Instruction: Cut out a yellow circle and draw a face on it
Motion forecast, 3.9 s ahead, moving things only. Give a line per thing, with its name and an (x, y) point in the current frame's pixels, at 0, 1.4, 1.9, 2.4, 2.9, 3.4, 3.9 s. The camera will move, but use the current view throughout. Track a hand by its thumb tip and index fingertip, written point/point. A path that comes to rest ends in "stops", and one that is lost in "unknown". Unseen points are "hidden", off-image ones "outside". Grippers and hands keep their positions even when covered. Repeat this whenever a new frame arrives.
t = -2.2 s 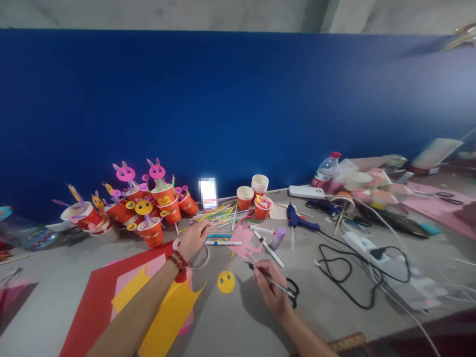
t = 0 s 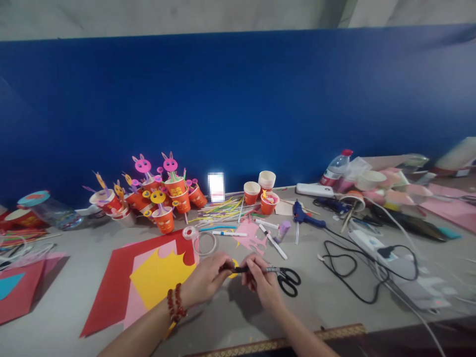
thin black pen: (257, 270) (233, 230) (228, 229) stops
white marker with black ends: (274, 244) (277, 244) (268, 263) (286, 246) (248, 261) stops
left hand: (231, 269)/(233, 270) (224, 231)/(228, 224) (239, 254)/(237, 256) (217, 291)/(213, 297) (226, 294)/(230, 286) stops
right hand: (248, 258)/(243, 269) (284, 254)/(284, 256) (253, 251)/(256, 259) (271, 240)/(277, 252) (237, 262)/(238, 266) (236, 265)/(236, 270) (235, 264)/(235, 269)

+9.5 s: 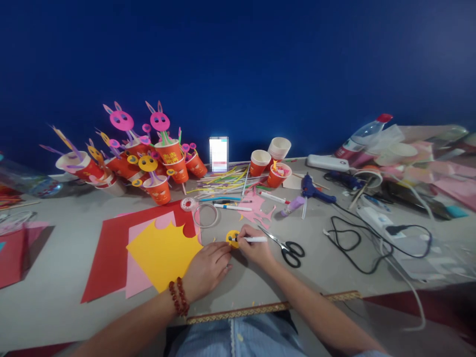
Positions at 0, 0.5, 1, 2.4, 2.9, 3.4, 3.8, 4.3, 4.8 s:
left hand: (230, 265)/(233, 258) (230, 265)/(233, 257) (230, 265)/(233, 258) (230, 265)/(233, 258) (231, 264)/(233, 259) (239, 271)/(240, 260) stops
right hand: (241, 239)/(242, 244) (241, 239)/(242, 244) (241, 238)/(242, 243) (241, 238)/(243, 243) (244, 231)/(244, 231) (248, 234)/(250, 238) stops

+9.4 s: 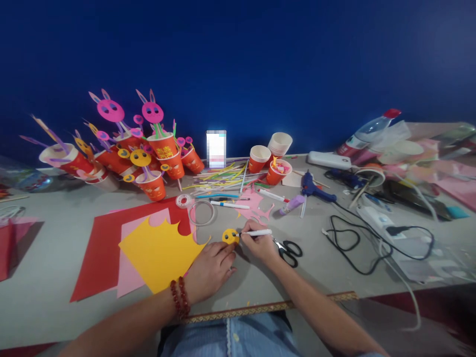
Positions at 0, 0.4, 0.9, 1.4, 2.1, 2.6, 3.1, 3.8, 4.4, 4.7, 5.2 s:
white marker with black ends: (255, 233) (254, 233) (256, 232) (256, 232) (254, 232) (257, 231) (255, 233) (262, 232) (259, 260) (253, 275) (245, 316)
left hand: (233, 268)/(236, 256) (234, 267)/(236, 256) (234, 268)/(236, 256) (233, 268)/(236, 256) (234, 268)/(236, 256) (234, 268)/(236, 256) (234, 267)/(236, 256) (229, 264)/(229, 264) (223, 258)/(223, 261) (232, 272)/(224, 265) (233, 326)/(224, 306)
right hand: (244, 234)/(246, 239) (244, 234)/(246, 239) (245, 233)/(248, 238) (245, 233)/(247, 239) (245, 233)/(247, 239) (246, 231)/(248, 237) (244, 233)/(246, 237) (250, 231)/(251, 234) (245, 261)/(243, 264) (237, 279)/(232, 278) (243, 320)/(240, 309)

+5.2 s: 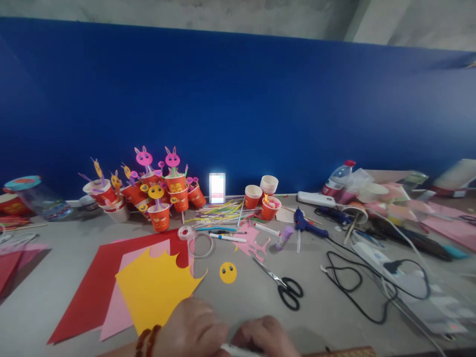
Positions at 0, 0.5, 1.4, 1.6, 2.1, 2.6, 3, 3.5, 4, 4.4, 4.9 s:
yellow paper circle with face: (228, 273) (228, 273) (228, 277) (228, 275) (205, 258) stops
white marker with black ends: (239, 351) (271, 308) (303, 264) (305, 264) (315, 271) stops
pink paper scrap: (251, 240) (251, 240) (251, 240) (251, 240) (251, 240) (251, 240) (251, 239) (244, 226) (239, 289) (234, 288) (234, 288)
black-handled scissors: (281, 284) (281, 284) (281, 284) (281, 284) (281, 284) (287, 292) (286, 287) (294, 292) (296, 294) (283, 275) (284, 291)
left hand: (225, 355)/(218, 342) outside/(253, 343) (231, 286)/(228, 269) (227, 285)/(229, 271) (204, 264)/(207, 251) (245, 266)/(251, 256) (241, 253)/(247, 251) (239, 224)/(241, 226) (223, 291)/(229, 293) (216, 336)/(228, 298) outside/(228, 302)
right hand: outside/(235, 353) outside (313, 288)/(309, 275) (308, 289)/(303, 276) (304, 290)/(298, 279) (295, 306)/(285, 288) (281, 283)/(273, 272) (287, 287)/(279, 279) (295, 295)/(283, 288) (290, 282)/(273, 275) (240, 243)/(235, 242)

